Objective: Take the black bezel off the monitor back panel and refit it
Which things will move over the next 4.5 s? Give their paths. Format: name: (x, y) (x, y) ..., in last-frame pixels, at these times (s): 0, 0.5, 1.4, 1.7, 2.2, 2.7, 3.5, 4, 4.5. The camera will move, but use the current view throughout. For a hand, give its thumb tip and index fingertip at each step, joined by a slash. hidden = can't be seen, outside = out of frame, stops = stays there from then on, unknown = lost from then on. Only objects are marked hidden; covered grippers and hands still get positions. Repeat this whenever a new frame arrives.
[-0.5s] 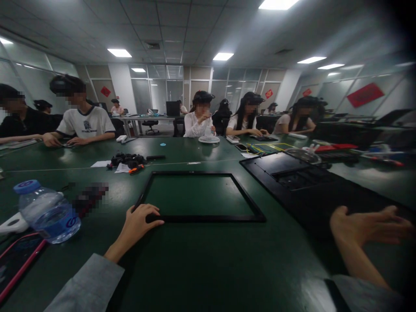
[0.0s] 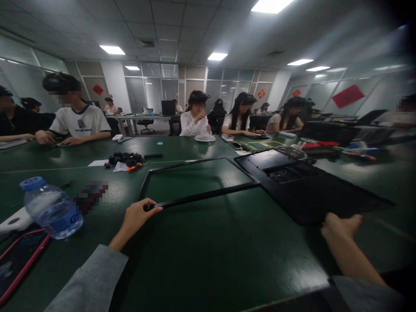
black monitor bezel frame: (195, 181) (193, 161) (193, 176) (195, 177) (191, 180) stops
left hand: (160, 207)/(156, 206) (154, 199)/(150, 201) (157, 202)/(150, 200) (165, 208)/(158, 203) (166, 210)/(159, 206) (149, 194)/(141, 187) (141, 196)/(137, 193) stops

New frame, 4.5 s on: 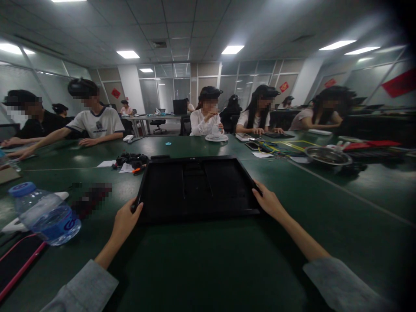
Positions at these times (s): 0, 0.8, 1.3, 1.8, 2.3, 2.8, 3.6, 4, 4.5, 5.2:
black monitor bezel frame: (197, 187) (197, 187) (196, 187) (197, 187) (197, 187) (197, 188) (197, 188) (197, 189) (197, 189) (232, 184)
black monitor back panel: (197, 188) (197, 188) (196, 188) (197, 188) (197, 188) (197, 189) (197, 189) (197, 190) (197, 190) (232, 185)
left hand: (141, 202)/(139, 198) (141, 202)/(138, 198) (139, 202)/(137, 198) (140, 202)/(137, 199) (139, 202)/(137, 199) (141, 203)/(137, 200) (138, 201)/(139, 201) (139, 200)/(138, 199) (135, 199)/(135, 196) (132, 200)/(127, 195)
right hand: (253, 189)/(252, 180) (254, 189)/(252, 181) (253, 188)/(251, 180) (254, 188)/(252, 180) (255, 188)/(252, 180) (254, 189)/(253, 181) (254, 190)/(253, 181) (254, 190)/(253, 181) (254, 195)/(253, 185) (287, 198)/(294, 187)

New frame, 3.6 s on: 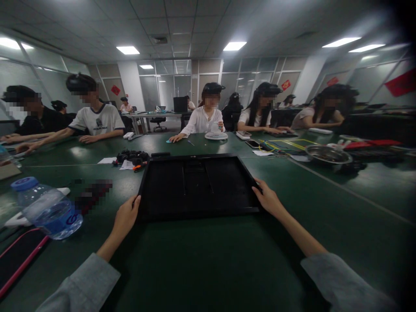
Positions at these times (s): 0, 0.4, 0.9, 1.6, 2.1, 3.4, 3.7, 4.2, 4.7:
black monitor bezel frame: (197, 185) (197, 186) (197, 186) (232, 182) hidden (211, 184) (202, 196) (201, 199) (198, 196)
black monitor back panel: (197, 186) (197, 187) (197, 187) (232, 182) hidden (326, 188) stops
left hand: (139, 197)/(139, 197) (140, 196)/(139, 196) (136, 196)/(135, 193) (133, 196)/(128, 192) (134, 197)/(130, 191) (139, 194)/(133, 186) (140, 203)/(142, 194) stops
right hand: (254, 187)/(253, 179) (254, 187)/(253, 179) (253, 192)/(253, 182) (287, 196)/(293, 185) unknown

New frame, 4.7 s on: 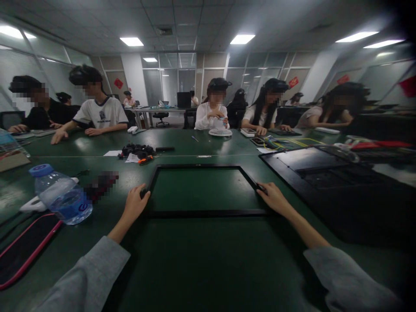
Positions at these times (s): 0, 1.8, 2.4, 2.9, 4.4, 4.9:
black monitor bezel frame: (203, 190) (206, 165) (209, 157) (208, 167) (204, 183) (204, 183)
black monitor back panel: (332, 185) hidden (211, 184) (203, 176) (203, 184) (204, 184)
left hand: (148, 191)/(147, 185) (161, 198)/(158, 197) (157, 195)/(152, 193) (163, 199)/(156, 196) (165, 213)/(160, 207) (147, 190)/(144, 188)

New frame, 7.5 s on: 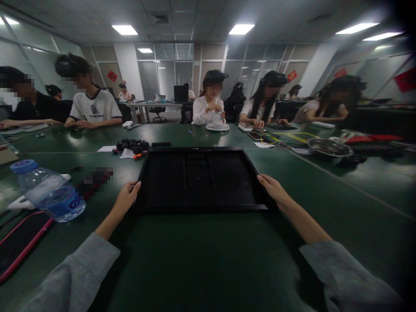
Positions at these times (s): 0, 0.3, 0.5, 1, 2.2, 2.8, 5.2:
black monitor bezel frame: (200, 178) (199, 178) (199, 178) (200, 178) (197, 180) (216, 174) (243, 153)
black monitor back panel: (200, 179) (199, 178) (199, 179) (200, 179) (197, 180) (216, 175) (333, 183)
left hand: (141, 182)/(140, 184) (141, 182)/(140, 184) (141, 182)/(140, 184) (141, 181)/(140, 183) (138, 180)/(138, 182) (137, 180)/(139, 180) outside/(220, 293)

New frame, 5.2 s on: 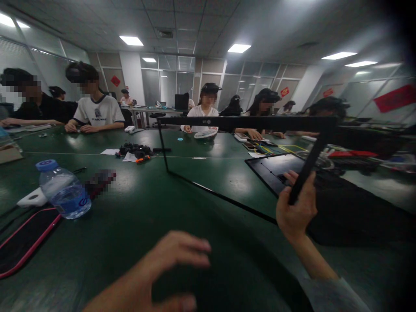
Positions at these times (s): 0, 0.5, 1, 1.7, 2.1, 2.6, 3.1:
black monitor bezel frame: (237, 162) (197, 183) (199, 189) (198, 187) (197, 185) (199, 173) (203, 146)
left hand: outside/(216, 268) (179, 219)/(181, 200) (167, 214)/(168, 197) (165, 208)/(161, 204) (163, 202)/(160, 199) (162, 197)/(159, 194) (156, 188)/(155, 187)
right hand: (286, 189)/(314, 170) (249, 184)/(249, 172) (244, 186)/(242, 181) (277, 192)/(275, 185) unknown

